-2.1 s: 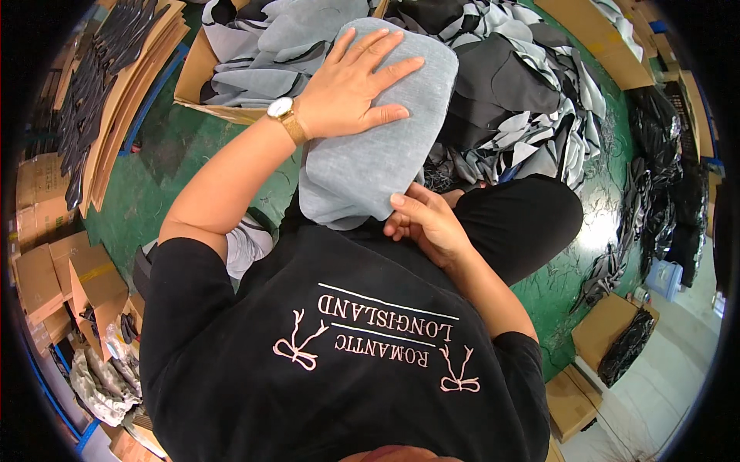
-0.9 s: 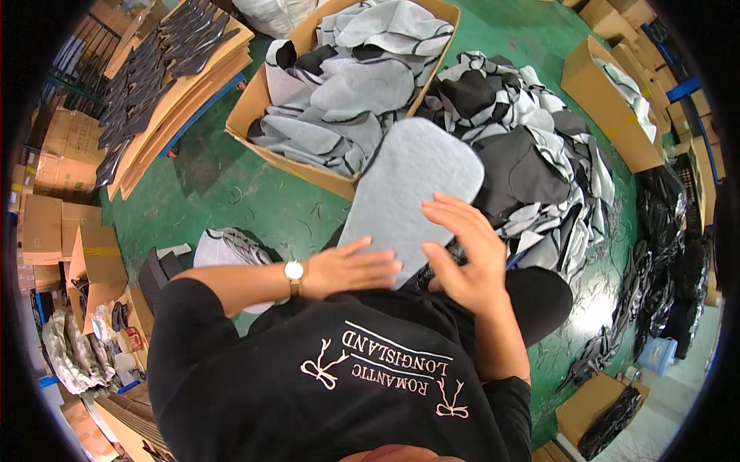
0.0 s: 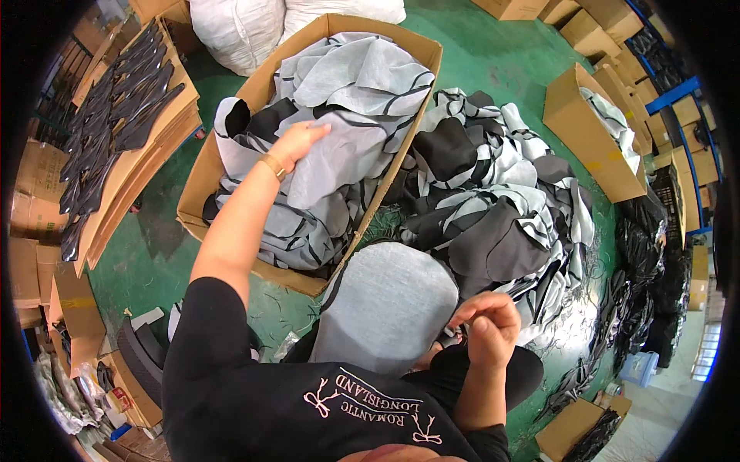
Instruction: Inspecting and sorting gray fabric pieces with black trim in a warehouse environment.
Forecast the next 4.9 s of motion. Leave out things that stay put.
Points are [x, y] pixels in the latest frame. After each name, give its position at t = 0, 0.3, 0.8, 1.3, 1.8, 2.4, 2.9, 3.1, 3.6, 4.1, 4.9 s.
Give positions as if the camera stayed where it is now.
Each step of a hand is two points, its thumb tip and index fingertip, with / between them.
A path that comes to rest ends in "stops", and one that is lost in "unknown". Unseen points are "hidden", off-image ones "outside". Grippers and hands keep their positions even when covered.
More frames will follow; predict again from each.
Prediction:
gray fabric piece with black trim: [335, 156] [315, 229] [416, 393] [392, 284] [391, 299] [391, 299] hidden hidden hidden hidden hidden
gray fabric piece with black trim: hidden hidden hidden hidden hidden [315, 197] [339, 405] [382, 415] [404, 311] [389, 326] [383, 322]
left hand: [327, 130]/[329, 133] [267, 170]/[331, 146] [350, 385]/[397, 362] [363, 210]/[370, 217] [337, 239]/[332, 226] [304, 179]/[298, 169] [304, 408]/[347, 314] [344, 377]/[385, 326] [378, 219]/[385, 221] [349, 268]/[353, 261] [273, 220]/[283, 203]
right hand: [479, 322]/[475, 306] [497, 291]/[440, 256] [533, 375]/[496, 335] [462, 251]/[451, 241] [437, 307]/[449, 281] [358, 351]/[348, 329] [459, 324]/[390, 297] [485, 350]/[431, 332] [503, 251]/[479, 239] [468, 292]/[470, 274] [360, 348]/[352, 326]

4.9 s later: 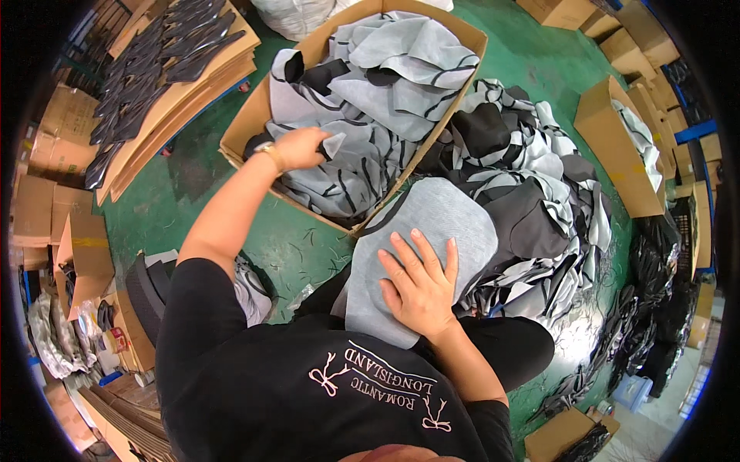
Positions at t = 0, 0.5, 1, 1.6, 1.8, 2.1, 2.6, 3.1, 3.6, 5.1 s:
gray fabric piece with black trim: [330, 156] [339, 322] [397, 388] [417, 247] [414, 263] [416, 260] [425, 255] [425, 255] [425, 255] hidden
gray fabric piece with black trim: hidden hidden hidden hidden hidden hidden hidden [342, 160] [293, 151] [415, 271]
left hand: [314, 160]/[326, 147] [287, 351]/[347, 313] [293, 414]/[333, 392] [423, 148]/[424, 156] [426, 169]/[426, 181] [428, 182]/[424, 189] [349, 194]/[361, 186] [329, 159]/[333, 144] [314, 83]/[293, 58] [402, 174]/[404, 178]
right hand: [389, 282]/[386, 256] [347, 317]/[368, 247] [470, 429]/[469, 383] [497, 220]/[489, 216] [468, 270]/[470, 258] [459, 262]/[475, 232] [400, 291]/[401, 264] [397, 285]/[398, 260] [399, 284]/[401, 262] [486, 232]/[475, 220]

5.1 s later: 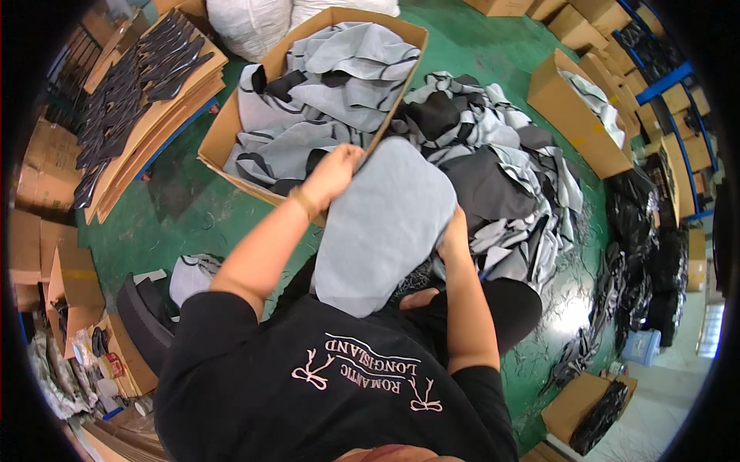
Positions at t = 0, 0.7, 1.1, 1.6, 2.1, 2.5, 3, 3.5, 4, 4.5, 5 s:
gray fabric piece with black trim: [382, 225] [397, 189] [397, 189] [397, 189] hidden hidden hidden hidden hidden hidden hidden
gray fabric piece with black trim: hidden hidden [323, 146] [356, 292] [398, 222] [390, 234] [397, 219] [399, 221] [394, 240] [402, 222] [392, 217]
gray fabric piece with black trim: hidden hidden hidden hidden hidden hidden hidden [317, 154] [318, 146] [226, 106] [239, 155]
left hand: [363, 154]/[366, 158] [353, 161]/[334, 168] [330, 124]/[335, 121] [359, 351]/[399, 316] [367, 152]/[382, 158] [363, 162]/[368, 169] [334, 164]/[337, 153] [314, 147]/[314, 143] [261, 66]/[295, 84] [174, 75]/[194, 63] [187, 80]/[207, 71]
right hand: [451, 199]/[440, 191] [378, 230]/[379, 202] [378, 228]/[379, 198] [461, 206]/[373, 218] [480, 198]/[471, 200] [448, 215]/[442, 204] [435, 268]/[449, 251] [436, 274]/[436, 271] [386, 221]/[402, 180] [401, 270]/[394, 244] [325, 278]/[315, 270]

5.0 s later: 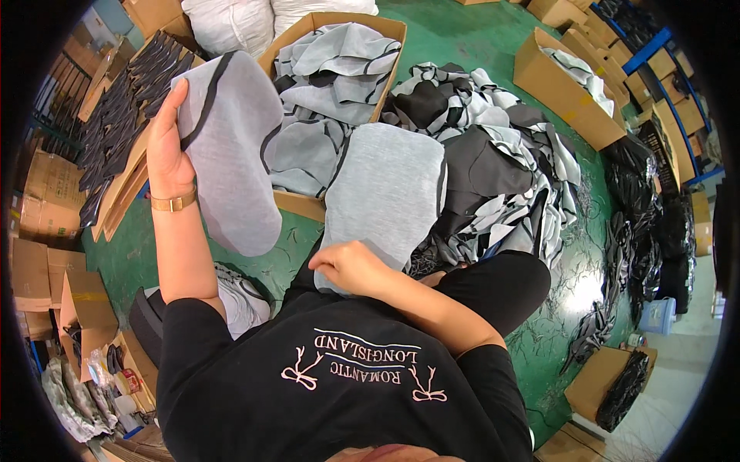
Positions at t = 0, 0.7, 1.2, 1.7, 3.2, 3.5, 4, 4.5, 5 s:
gray fabric piece with black trim: [231, 150] [406, 202] [416, 172] [384, 216] [392, 197] stops
gray fabric piece with black trim: hidden hidden hidden hidden hidden [308, 168] [342, 179] [364, 228] [380, 273]
left hand: [180, 90]/[197, 81] [328, 162]/[361, 153] [352, 125]/[372, 130] [346, 159]/[351, 159] [292, 217]/[279, 215] [296, 165]/[294, 164] [311, 197]/[311, 183] [341, 224]/[352, 172] [303, 225]/[360, 232]
right hand: [325, 263]/[314, 256] [511, 227]/[483, 201] [495, 165]/[488, 145] [446, 200]/[440, 190] [377, 229]/[371, 201] [375, 227]/[370, 199] [356, 212]/[367, 172] [419, 241]/[436, 221] [458, 285]/[455, 240]

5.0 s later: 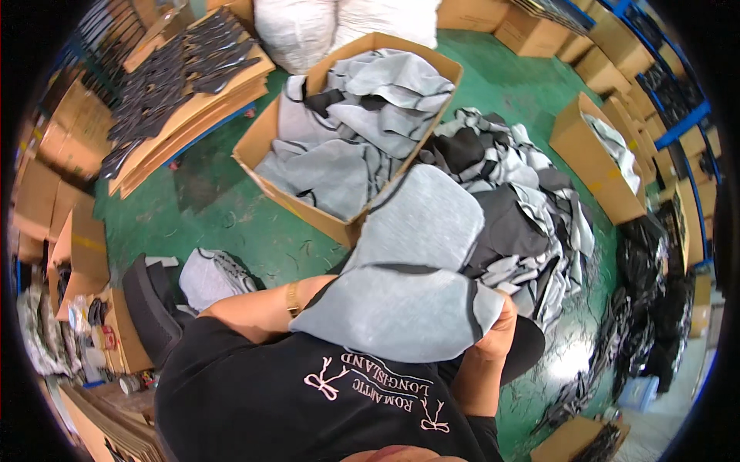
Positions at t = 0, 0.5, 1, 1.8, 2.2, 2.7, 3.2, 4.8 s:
gray fabric piece with black trim: [395, 312] [420, 235] [413, 254] [415, 237] [415, 237] hidden hidden hidden
gray fabric piece with black trim: hidden hidden [326, 172] [326, 172] [309, 161] [399, 233] [426, 227] [418, 231]
left hand: [339, 253]/[389, 271] [422, 148]/[425, 158] [390, 196]/[394, 194] [347, 223]/[346, 220] [317, 122]/[312, 140] [325, 155]/[374, 142] [404, 163]/[408, 162] [305, 145]/[322, 133]
right hand: [468, 341]/[474, 298] [503, 209]/[493, 206] [487, 240]/[492, 229] [392, 253]/[395, 227] [390, 249]/[392, 222] [449, 240]/[421, 221] [501, 199]/[490, 195] [400, 233]/[410, 198]

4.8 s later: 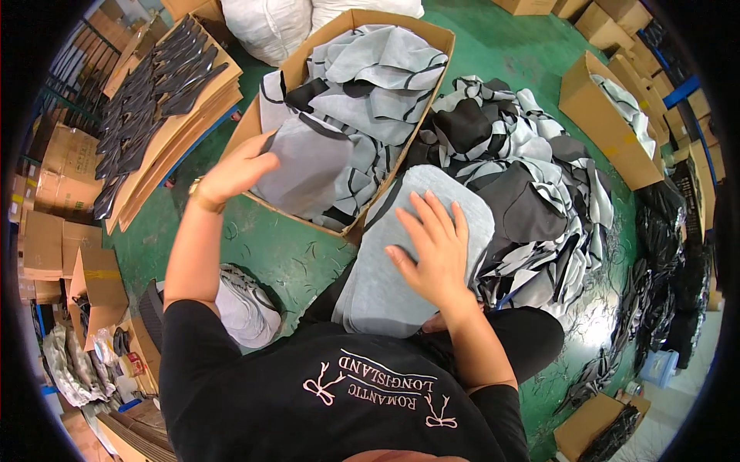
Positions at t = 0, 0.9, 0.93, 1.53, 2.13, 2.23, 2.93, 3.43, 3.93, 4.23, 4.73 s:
gray fabric piece with black trim: [306, 164] [434, 237] [433, 239] [418, 239] [418, 239] [418, 239] [418, 239] hidden hidden hidden hidden
gray fabric piece with black trim: hidden hidden hidden hidden [307, 178] [312, 167] [333, 361] [404, 274] [418, 251] [420, 248] [422, 229]
left hand: [276, 164]/[296, 144] [410, 146]/[415, 152] [409, 150]/[411, 154] [387, 197]/[387, 194] [307, 181]/[300, 174] [304, 172]/[292, 168] [262, 376]/[334, 319] [369, 202]/[385, 213] [379, 190]/[380, 184] [379, 203]/[383, 187] [344, 159]/[338, 145]
right hand: [396, 251]/[403, 211] [505, 196]/[493, 193] [498, 198]/[488, 195] [437, 239]/[447, 208] [407, 247]/[412, 214] [406, 246]/[411, 211] [366, 352]/[392, 336] [510, 283]/[474, 268] [485, 216]/[469, 209] [497, 206]/[504, 190] [390, 257]/[397, 221]

